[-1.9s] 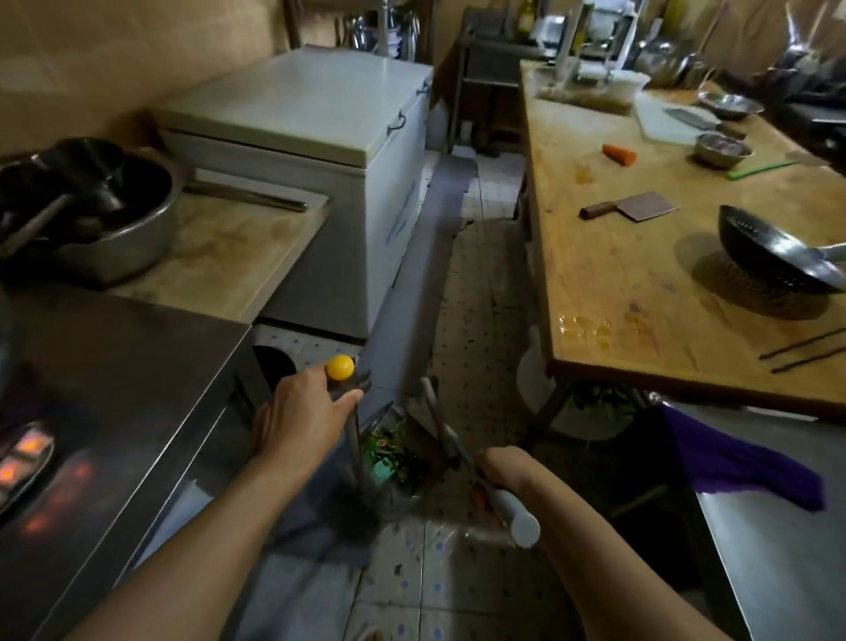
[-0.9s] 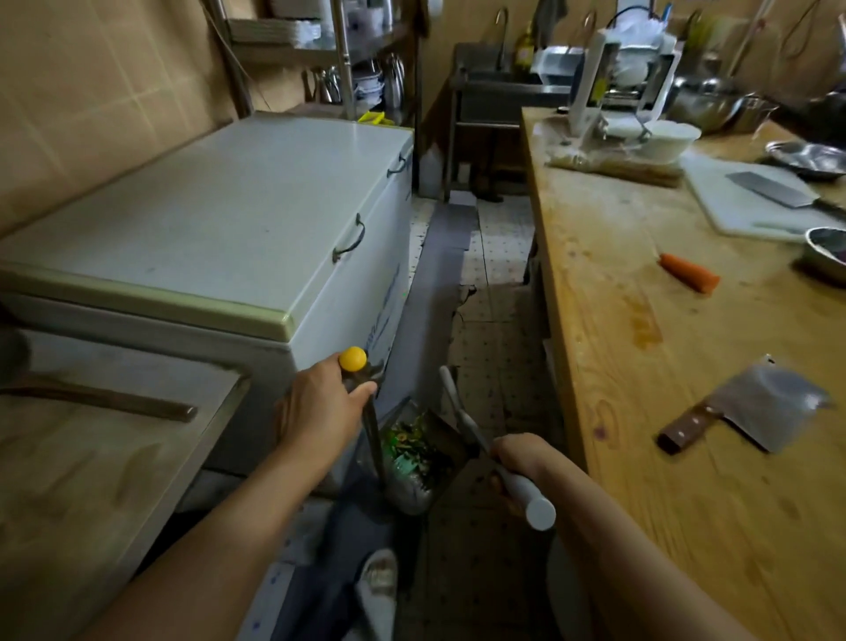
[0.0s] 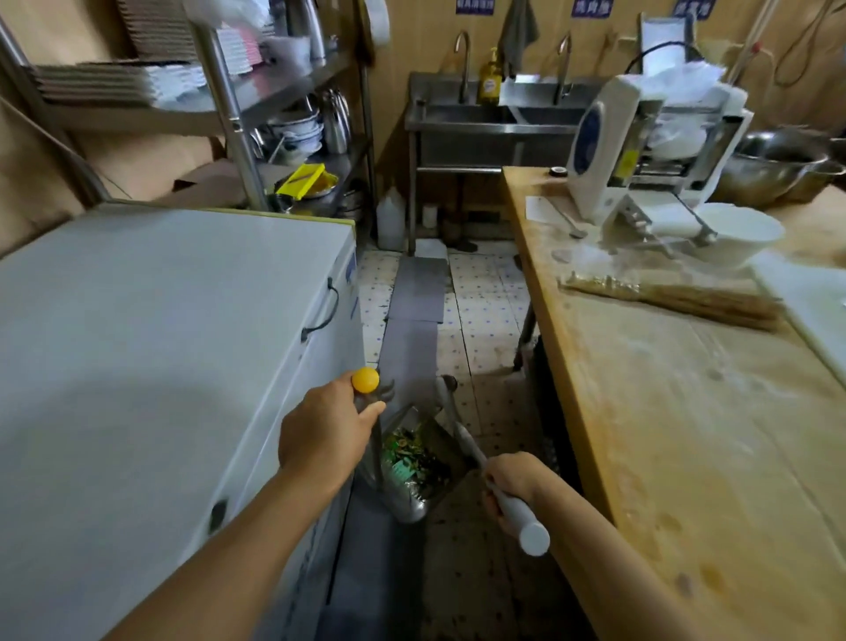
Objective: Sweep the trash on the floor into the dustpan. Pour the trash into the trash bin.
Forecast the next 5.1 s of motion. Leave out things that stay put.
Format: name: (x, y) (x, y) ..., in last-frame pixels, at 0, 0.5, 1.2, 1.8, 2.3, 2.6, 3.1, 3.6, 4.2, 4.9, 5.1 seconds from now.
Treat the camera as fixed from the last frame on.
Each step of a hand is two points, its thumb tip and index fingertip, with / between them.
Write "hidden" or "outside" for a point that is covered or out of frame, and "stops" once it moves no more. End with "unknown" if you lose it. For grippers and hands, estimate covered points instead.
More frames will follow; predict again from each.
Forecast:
long-handled dustpan with yellow-tipped grip: (404, 463) (422, 287) (430, 187) (449, 151) (455, 126) (469, 115) (496, 96) (516, 95) (524, 106) (531, 108) (531, 109)
gray-handled broom: (475, 449) (467, 288) (462, 193) (475, 158) (483, 141) (494, 134) (518, 124) (531, 122) (531, 133) (533, 151) (530, 154)
pile of green vegetable scraps: (415, 461) (426, 285) (435, 186) (452, 151) (459, 127) (472, 115) (498, 96) (519, 95) (524, 108) (533, 108) (534, 110)
left hand: (382, 396)/(367, 384) (408, 245)/(395, 240) (425, 160)/(416, 159) (446, 131)/(439, 127) (460, 113)/(456, 111) (475, 102)/(471, 100) (502, 81)/(498, 78) (524, 87)/(522, 82) (519, 109)/(519, 97) (516, 113)/(517, 105) (515, 115)/(516, 107)
right hand: (485, 473)/(488, 476) (476, 301)/(476, 302) (461, 195)/(462, 204) (479, 165)/(478, 160) (484, 145)/(482, 146) (494, 142)/(491, 137) (517, 131)/(515, 128) (528, 129)/(526, 127) (525, 140)/(523, 137) (528, 159)/(527, 153) (526, 160)/(524, 157)

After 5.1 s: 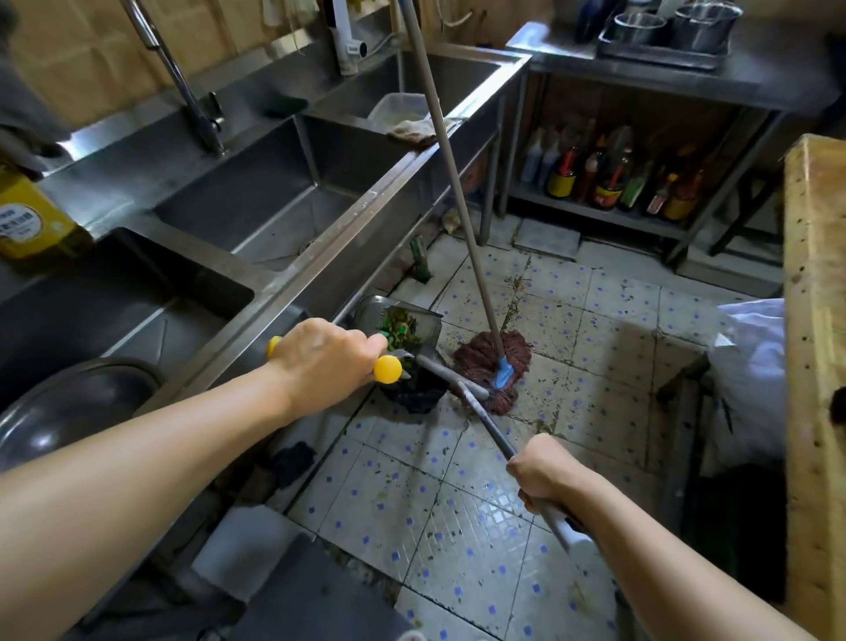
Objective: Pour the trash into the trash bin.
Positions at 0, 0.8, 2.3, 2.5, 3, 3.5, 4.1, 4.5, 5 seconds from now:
long-handled dustpan with yellow-tipped grip: (390, 330) (392, 348) (407, 383) (405, 386) (389, 394) (395, 396) (390, 405) (387, 400) (384, 391)
gray-handled broom: (498, 436) (532, 433) (548, 470) (543, 477) (514, 480) (516, 482) (511, 482) (499, 515) (503, 472)
pile of green vegetable scraps: (399, 328) (406, 357) (418, 399) (413, 405) (400, 411) (408, 436) hidden hidden hidden
left hand: (342, 373)/(343, 365) (353, 392)/(337, 383) (344, 484)/(379, 456) (343, 487)/(382, 456) (354, 491)/(380, 469) (355, 490)/(380, 471) (359, 484)/(375, 475) (344, 482)/(370, 467) (334, 473)/(362, 463)
right hand: (525, 472)/(520, 477) (561, 462)/(560, 473) (583, 504)/(586, 519) (577, 517)/(576, 529) (544, 522)/(541, 537) (539, 522)/(539, 535) (538, 525)/(534, 533) (530, 559)/(529, 561) (525, 515)/(525, 519)

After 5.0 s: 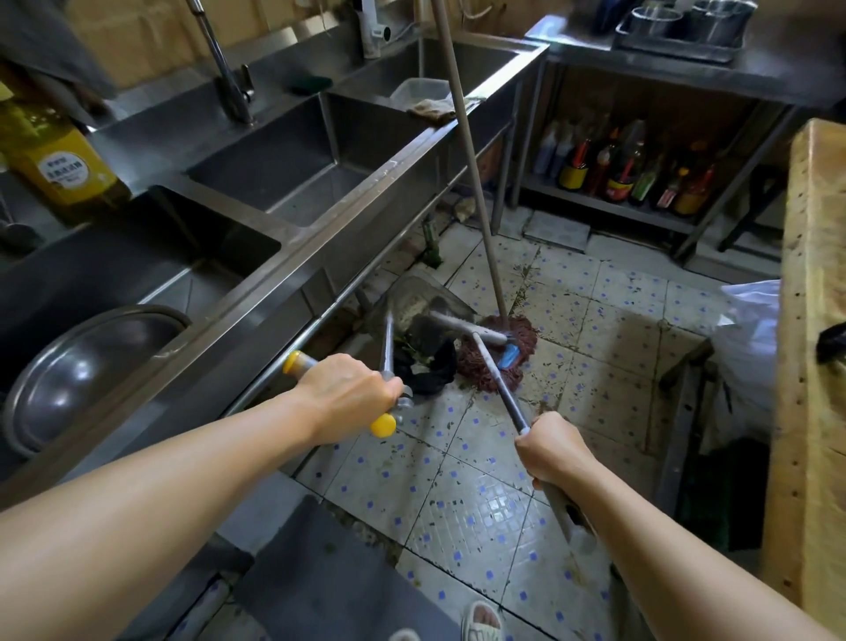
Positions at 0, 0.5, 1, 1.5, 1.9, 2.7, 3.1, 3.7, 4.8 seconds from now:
long-handled dustpan with yellow-tipped grip: (406, 315) (398, 311) (393, 319) (397, 314) (409, 309) (412, 297) (397, 305) (384, 308) (384, 319)
gray-handled broom: (510, 400) (511, 418) (501, 420) (517, 422) (495, 408) (533, 420) (530, 398) (498, 436) (503, 426)
left hand: (359, 382)/(383, 378) (356, 375)/(382, 367) (355, 382)/(377, 371) (356, 377)/(380, 369) (357, 374)/(390, 369) (361, 353)/(386, 348) (344, 359)/(370, 355) (340, 358)/(361, 349) (334, 356)/(357, 345)
right hand: (528, 437)/(529, 443) (536, 458)/(536, 465) (523, 459)/(521, 456) (544, 459)/(544, 463) (526, 443)/(522, 438) (558, 454)/(560, 452) (559, 440)/(556, 434) (534, 484)/(525, 479) (538, 475)/(530, 464)

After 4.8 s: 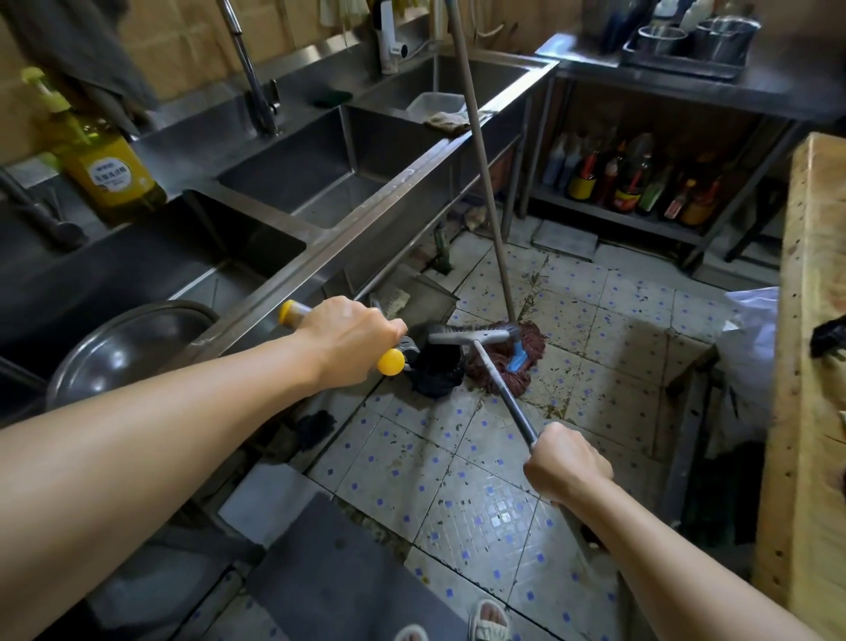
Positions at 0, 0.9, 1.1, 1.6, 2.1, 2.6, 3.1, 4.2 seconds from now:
long-handled dustpan with yellow-tipped grip: (410, 307) (441, 306) (448, 333) (446, 342) (424, 341) (394, 350) (369, 355) (359, 372)
gray-handled broom: (516, 411) (546, 407) (557, 396) (569, 390) (562, 391) (526, 392) (530, 394) (514, 411)
left hand: (365, 339)/(385, 330) (420, 312)/(431, 298) (441, 298)/(445, 288) (451, 291)/(453, 283) (431, 280)/(429, 278) (411, 278)/(405, 273) (383, 280)/(374, 281) (357, 286)/(343, 284)
right hand: (548, 456)/(540, 446) (587, 446)/(576, 439) (602, 434)/(592, 431) (615, 429)/(606, 422) (602, 426)/(592, 422) (568, 425)/(565, 422) (563, 425)/(564, 424) (550, 446)/(544, 448)

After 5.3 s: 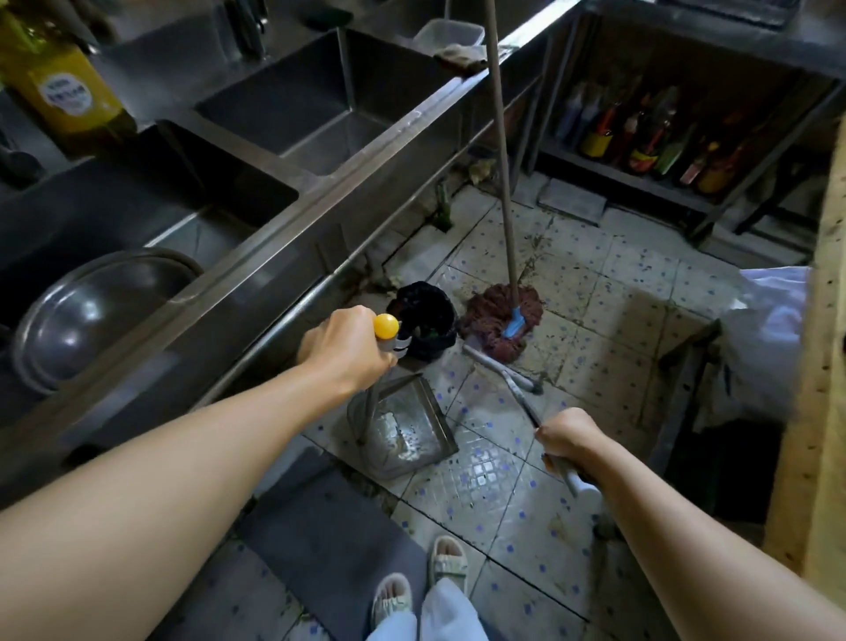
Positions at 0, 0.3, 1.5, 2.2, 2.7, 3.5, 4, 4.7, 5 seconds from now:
long-handled dustpan with yellow-tipped grip: (397, 423) (425, 384) (431, 372) (399, 425) (358, 491) (431, 319) (452, 297) (464, 297) (465, 295)
gray-handled broom: (530, 411) (524, 377) (525, 376) (521, 442) (546, 442) (572, 414) (562, 410) (549, 399) (530, 406)
left hand: (394, 349)/(374, 336) (416, 329)/(396, 324) (410, 326)/(390, 327) (387, 365)/(368, 364) (342, 383)/(309, 378) (403, 346)/(422, 322) (418, 370)/(453, 359) (436, 359)/(477, 352) (428, 351)/(467, 346)
right hand: (550, 435)/(546, 442) (534, 389)/(531, 399) (539, 389)/(540, 390) (542, 463)/(544, 468) (566, 475)/(569, 483) (586, 458)/(584, 458) (576, 450)/(572, 449) (566, 444)/(554, 441) (545, 445)/(539, 443)

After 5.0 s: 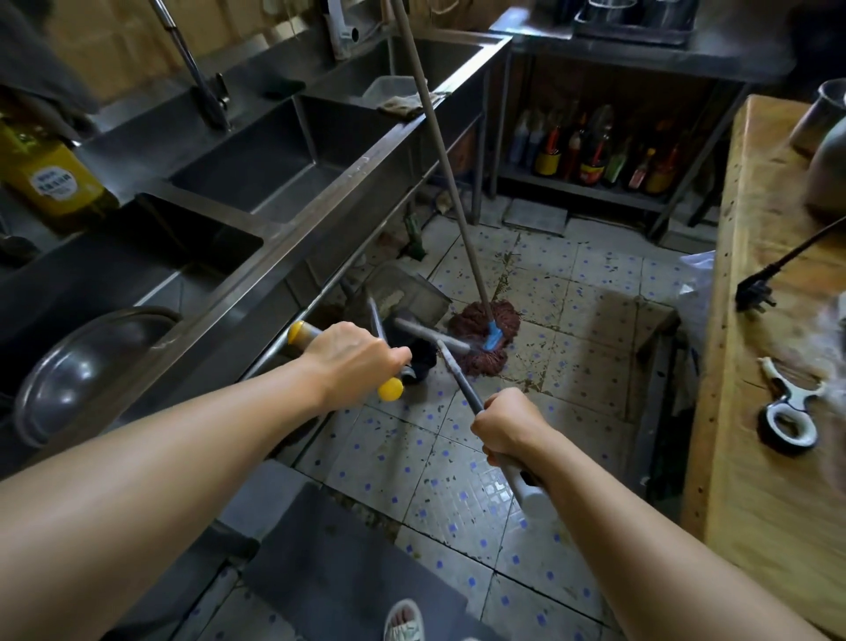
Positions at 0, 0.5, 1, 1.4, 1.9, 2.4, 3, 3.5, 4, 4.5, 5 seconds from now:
long-handled dustpan with yellow-tipped grip: (394, 303) (414, 318) (403, 457) (376, 423) (330, 349) (323, 330) (324, 325) (310, 323) stops
gray-handled broom: (469, 393) (504, 424) (512, 446) (473, 406) (407, 339) (384, 320) (376, 312) (353, 301) (359, 308) (348, 301) (339, 298)
left hand: (367, 353)/(403, 346) (395, 323)/(408, 305) (415, 326)/(405, 319) (374, 335)/(364, 324) (335, 301)/(343, 286) (323, 282)/(325, 272) (315, 276)/(309, 260) (302, 265)/(304, 249) (290, 262)/(296, 243) (293, 261)/(298, 245) (289, 264)/(292, 248)
right hand: (484, 424)/(481, 424) (519, 447)/(522, 452) (538, 454)/(528, 453) (492, 409)/(484, 411) (420, 340)/(413, 344) (395, 324)/(386, 322) (385, 311)/(376, 308) (361, 281)/(348, 277) (353, 291)/(348, 285) (341, 285)/(332, 281) (322, 276)/(322, 279)

